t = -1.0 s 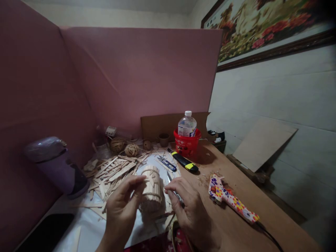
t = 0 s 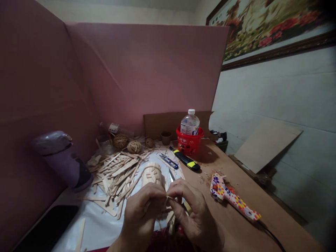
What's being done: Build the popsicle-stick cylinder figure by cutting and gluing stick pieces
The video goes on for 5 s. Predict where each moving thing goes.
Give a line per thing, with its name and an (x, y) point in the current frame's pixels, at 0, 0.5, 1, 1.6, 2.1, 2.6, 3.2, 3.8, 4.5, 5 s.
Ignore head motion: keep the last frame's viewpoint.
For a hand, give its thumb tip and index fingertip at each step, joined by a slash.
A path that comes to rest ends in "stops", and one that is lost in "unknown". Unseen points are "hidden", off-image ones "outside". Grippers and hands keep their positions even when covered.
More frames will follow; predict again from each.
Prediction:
left hand: (163, 199)/(167, 201) (163, 199)/(170, 197) (167, 198)/(169, 204) (167, 192)/(166, 203) (169, 190)/(166, 202) (170, 190)/(165, 203) (167, 192)/(166, 205) (170, 190)/(165, 204) (167, 188)/(161, 203) (164, 188)/(160, 203)
right hand: (172, 201)/(168, 200) (173, 195)/(171, 203) (169, 192)/(171, 202) (167, 190)/(170, 199) (168, 191)/(171, 199) (169, 192)/(172, 201) (168, 190)/(171, 200) (169, 190)/(172, 201) (171, 192)/(168, 198) (171, 187)/(169, 196)

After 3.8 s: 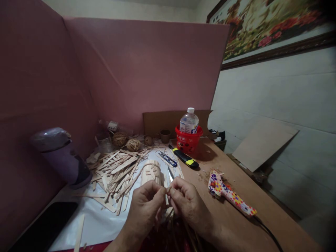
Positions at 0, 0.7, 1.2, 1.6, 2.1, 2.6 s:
right hand: (168, 187)/(171, 197) (170, 188)/(167, 195) (169, 184)/(168, 193) (168, 184)/(168, 190) (174, 186)/(169, 192) (170, 183)/(171, 192)

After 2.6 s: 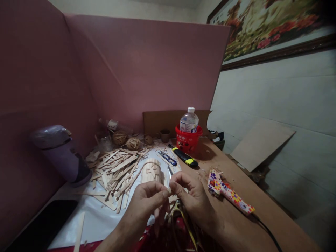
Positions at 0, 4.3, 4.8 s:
gold-handled scissors: (177, 203) (173, 188) (181, 181)
small wooden stick piece: (170, 190) (162, 165) (161, 164)
left hand: (170, 188)/(168, 199) (165, 162)/(160, 170) (164, 160)/(159, 168)
right hand: (171, 180)/(172, 189) (164, 182)/(159, 189) unknown

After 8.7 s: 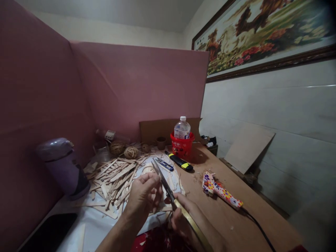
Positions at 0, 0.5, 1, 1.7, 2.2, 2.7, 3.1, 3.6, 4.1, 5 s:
gold-handled scissors: (175, 202) (175, 202) (175, 201) (171, 203) (177, 199) (175, 201) (174, 202) (173, 204) (181, 185) (173, 190)
right hand: (166, 202)/(164, 205) (168, 204)/(161, 206) (168, 203)/(164, 208) (158, 216)/(161, 208) (179, 204)/(167, 212) (176, 209)/(167, 215) (169, 216)/(160, 211) (164, 216)/(162, 211) (173, 192)/(177, 185) (160, 168)/(157, 173)

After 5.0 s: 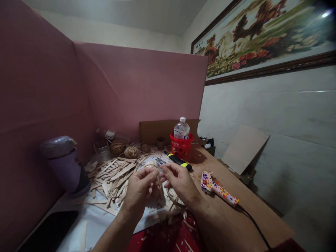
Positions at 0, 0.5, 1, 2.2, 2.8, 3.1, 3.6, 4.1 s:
popsicle-stick cylinder figure: (152, 181) (152, 181) (155, 175) (164, 183) (162, 185) (163, 184) stops
small wooden stick piece: (160, 170) (164, 164) (169, 168) (164, 177) (159, 174) (162, 174) (163, 178) (164, 179)
left hand: (160, 169)/(157, 176) (149, 166)/(141, 162) (162, 178)/(149, 167) (165, 179)/(162, 180) (160, 173)/(156, 175) (163, 176)/(160, 175) (164, 180)/(161, 180) (168, 181)/(162, 182)
right hand: (161, 165)/(159, 171) (164, 162)/(166, 166) (169, 167)/(169, 169) (170, 176)/(166, 179) (170, 170)/(169, 169) stops

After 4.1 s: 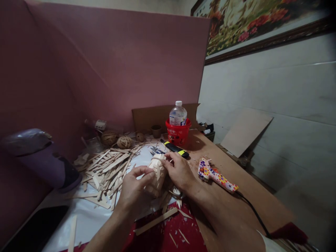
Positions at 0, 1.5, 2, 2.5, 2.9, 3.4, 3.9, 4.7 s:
right hand: (163, 160)/(162, 158) (163, 159)/(163, 157) (163, 159)/(163, 158) (163, 159)/(163, 158) (163, 159)/(162, 157) (165, 157)/(162, 151) (160, 170)/(156, 157) (159, 170)/(156, 155)

